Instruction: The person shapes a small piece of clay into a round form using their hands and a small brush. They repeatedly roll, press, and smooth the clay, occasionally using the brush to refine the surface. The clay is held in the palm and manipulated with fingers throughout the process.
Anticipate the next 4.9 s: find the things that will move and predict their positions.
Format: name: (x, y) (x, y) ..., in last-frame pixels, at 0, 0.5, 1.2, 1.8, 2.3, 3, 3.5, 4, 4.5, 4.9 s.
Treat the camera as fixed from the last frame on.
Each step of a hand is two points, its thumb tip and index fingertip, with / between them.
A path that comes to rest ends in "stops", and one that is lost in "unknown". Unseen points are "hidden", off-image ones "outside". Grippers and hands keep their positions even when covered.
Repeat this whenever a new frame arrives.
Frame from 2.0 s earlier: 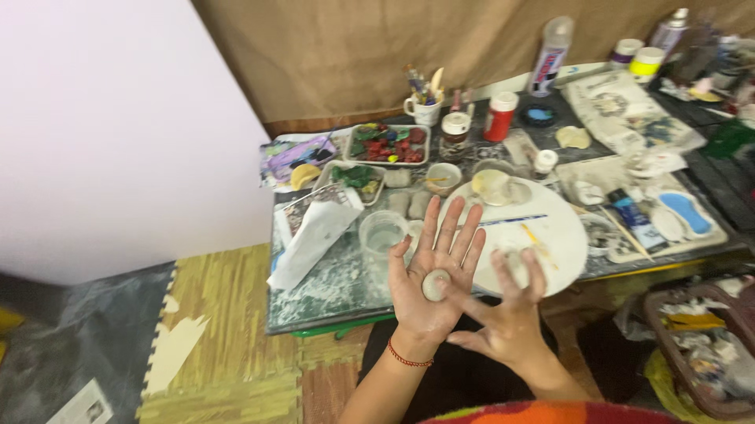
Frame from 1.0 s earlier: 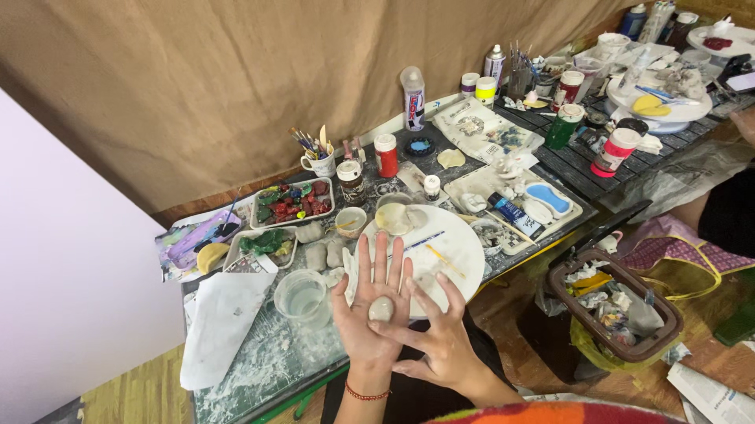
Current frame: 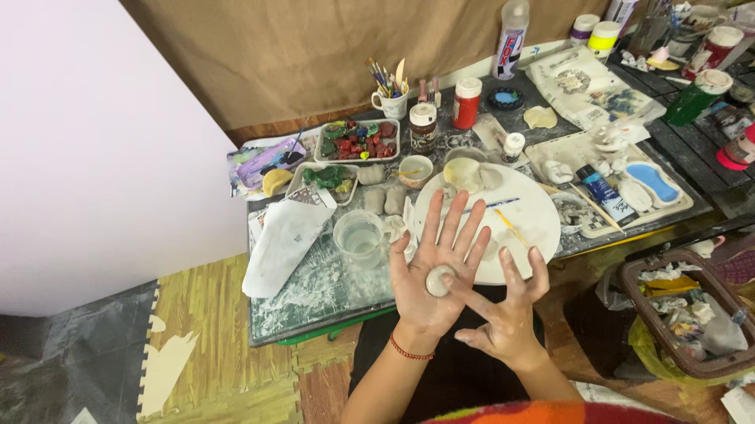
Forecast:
small rounded piece of gray clay: (440, 280) (450, 287) (460, 298) (461, 298) (476, 291) (482, 303) stops
left hand: (406, 234)/(440, 189) (424, 230)/(479, 201) (416, 246)/(478, 206) (429, 230)/(500, 218) (481, 302)/(491, 272) (492, 316)/(497, 295) (491, 316)/(500, 299) (489, 320)/(496, 301) (498, 322)/(504, 306) (497, 319)/(502, 297)
right hand: (450, 333)/(449, 282) (455, 305)/(461, 271) (457, 307)/(470, 281) (457, 311)/(462, 283) (472, 301)/(485, 277) (480, 312)/(493, 292) (480, 313)/(495, 295) (477, 317)/(490, 293) (480, 321)/(487, 297) (482, 312)/(499, 296)

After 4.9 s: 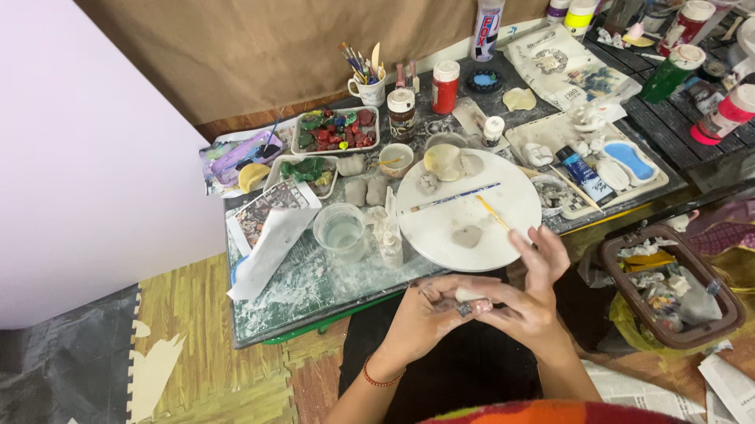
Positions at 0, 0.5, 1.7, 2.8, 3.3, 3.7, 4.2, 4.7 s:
small rounded piece of gray clay: (470, 294) (471, 300) (437, 293) (427, 295) (428, 289) (394, 274) (411, 271) (436, 302)
small yellow paintbrush: (494, 214) (494, 214) (494, 214) (494, 214) (494, 214) (487, 218) (502, 288) (489, 289)
left hand: (482, 309)/(486, 286) (483, 314)/(489, 279) (391, 244)/(432, 198) (380, 252)/(420, 198) (377, 246)/(419, 194) (355, 235)/(377, 190) (378, 221)/(411, 176) (402, 247)/(450, 201)
right hand: (467, 303)/(483, 286) (466, 307)/(493, 294) (448, 335)/(448, 285) (446, 347)/(442, 290) (462, 315)/(460, 269) (497, 234)/(509, 220) (540, 287)/(538, 284) (527, 271)/(518, 269)

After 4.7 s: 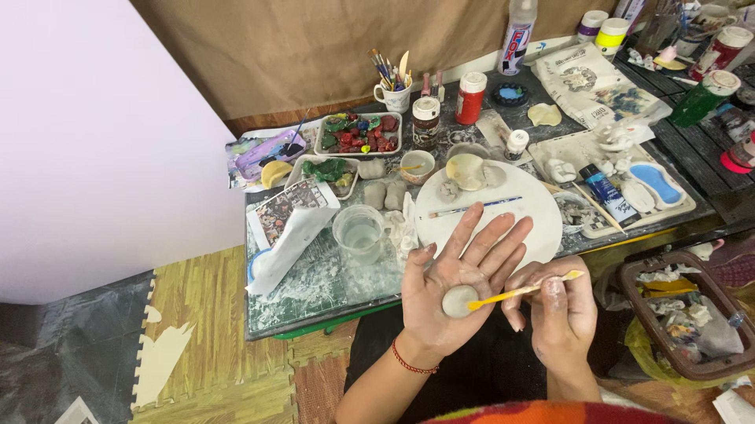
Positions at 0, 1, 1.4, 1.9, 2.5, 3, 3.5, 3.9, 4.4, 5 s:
small rounded piece of gray clay: (460, 302) (459, 298) (455, 298) (461, 295) (463, 296) (455, 295) (451, 289) (450, 289) (446, 287) (442, 291)
small yellow paintbrush: (525, 290) (535, 279) (553, 277) (519, 286) (517, 294) (530, 268) (559, 283) (485, 310) (487, 310) (499, 305)
left hand: (430, 244)/(481, 202) (427, 242)/(479, 201) (425, 240)/(475, 200) (428, 241)/(480, 201) (430, 246)/(481, 204) (419, 243)/(470, 200) (416, 238)/(460, 191) (404, 235)/(453, 189) (396, 245)/(435, 188) (393, 248)/(432, 191)
right hand: (553, 279)/(544, 276) (556, 264)/(555, 273) (579, 262)/(573, 272) (547, 266)/(550, 272) (542, 274)/(545, 277) (548, 254)/(551, 263) (607, 265)/(585, 266) (461, 337)/(469, 295) (447, 359)/(455, 307) (453, 352)/(460, 289)

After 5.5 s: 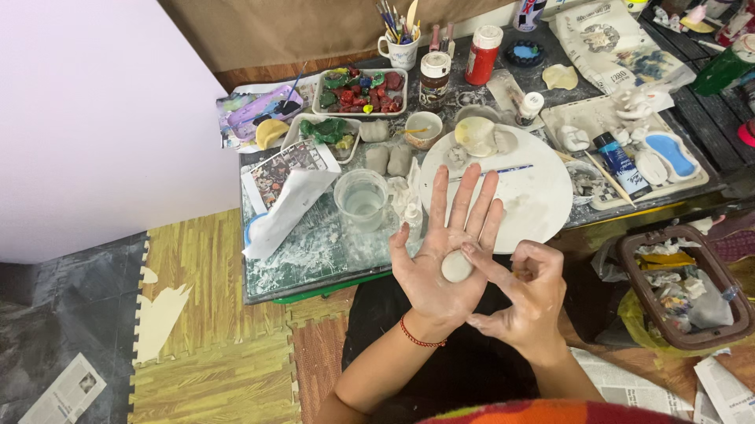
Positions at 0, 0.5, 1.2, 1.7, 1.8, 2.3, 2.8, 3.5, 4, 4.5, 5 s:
small rounded piece of gray clay: (457, 266) (457, 271) (467, 274) (481, 285) (488, 279) (507, 280) (511, 285) (511, 289) (506, 280) (501, 289) (482, 270)
small yellow paintbrush: (519, 274) (518, 279) (535, 287) (520, 299) (531, 298) (548, 296) (550, 299) (551, 304) (552, 295) (541, 292) (531, 324)
left hand: (402, 224)/(446, 163) (408, 221)/(450, 164) (430, 207)/(491, 166) (436, 209)/(508, 179) (441, 215)/(512, 190) (513, 294)/(516, 281) (516, 300)/(514, 280) (518, 304)/(515, 284) (514, 295)/(512, 279) (447, 221)/(529, 214) (460, 206)/(516, 175)
right hand: (463, 316)/(478, 256) (461, 329)/(476, 263) (479, 312)/(500, 260) (479, 301)/(494, 265) (484, 294)/(505, 261) (500, 292)/(513, 261) (498, 298)/(510, 268) (501, 299)/(513, 273) (497, 293)/(515, 261) (490, 303)/(506, 265) (476, 337)/(493, 284)

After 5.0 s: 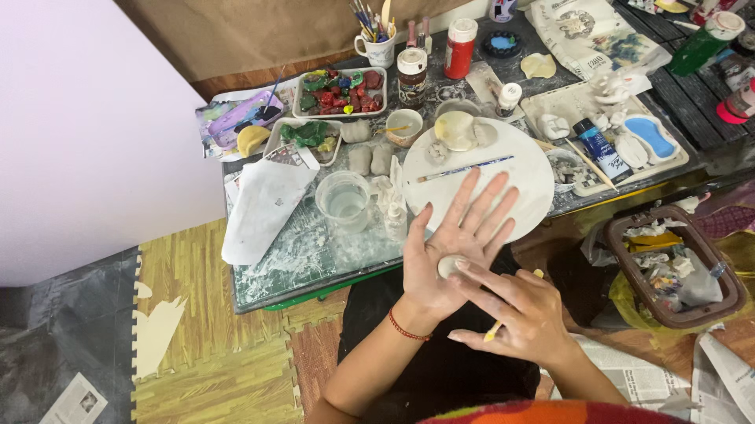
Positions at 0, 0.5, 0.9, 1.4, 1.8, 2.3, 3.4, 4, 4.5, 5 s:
small rounded piece of gray clay: (452, 266) (417, 260) hidden hidden hidden hidden (432, 260) (460, 271) (483, 272) (483, 280)
small yellow paintbrush: (505, 316) (500, 240) (496, 186) stops
left hand: (425, 205)/(479, 169) (393, 212)/(425, 178) (390, 230)/(419, 181) (441, 297)/(462, 219) (425, 277)/(450, 204) (400, 278)/(424, 197) (388, 210)/(436, 168) (412, 236)/(463, 195) (487, 296)/(494, 279) (493, 302)/(495, 289)
right hand: (453, 333)/(466, 280) (464, 198)/(475, 161) (406, 278)/(406, 206) (470, 278)/(469, 200) (473, 286)/(470, 193) (444, 286)/(457, 191) (475, 233)/(495, 238) (455, 286)/(482, 253) (486, 295)/(489, 255) (488, 298)/(483, 258)

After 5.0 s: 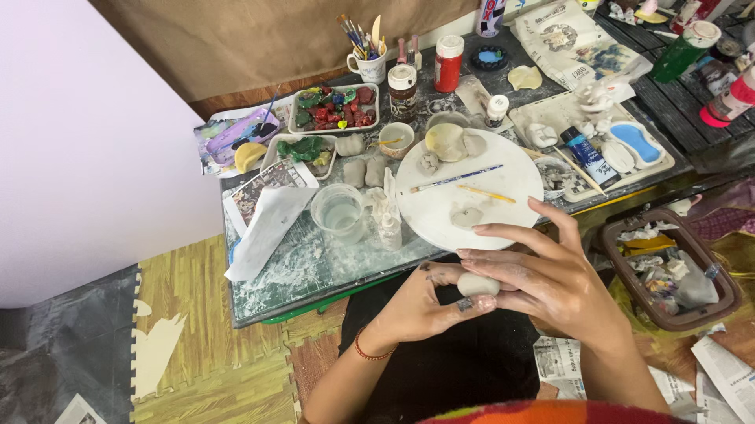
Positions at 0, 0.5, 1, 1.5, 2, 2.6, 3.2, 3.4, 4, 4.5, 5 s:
small rounded piece of gray clay: (478, 285) (480, 288) (481, 284) (475, 281) (489, 277) (488, 282) (463, 275) (461, 272) (464, 279) (455, 280) (453, 282)
left hand: (488, 306)/(491, 294) (483, 310)/(488, 291) (486, 296)/(485, 275) (488, 293)/(492, 278) (493, 296)/(500, 281) (495, 304)/(499, 284) (414, 223)/(472, 195) (413, 232)/(455, 185) (433, 243)/(473, 192) (417, 251)/(452, 191) (428, 248)/(463, 191)
right hand: (482, 302)/(475, 263) (477, 299)/(471, 268) (481, 299)/(477, 266) (478, 297)/(473, 259) (480, 295)/(481, 258) (481, 298)/(483, 264) (457, 304)/(472, 237) (528, 271)/(527, 195) (513, 261)/(484, 193) (493, 256)/(473, 198) (494, 277)/(478, 204)

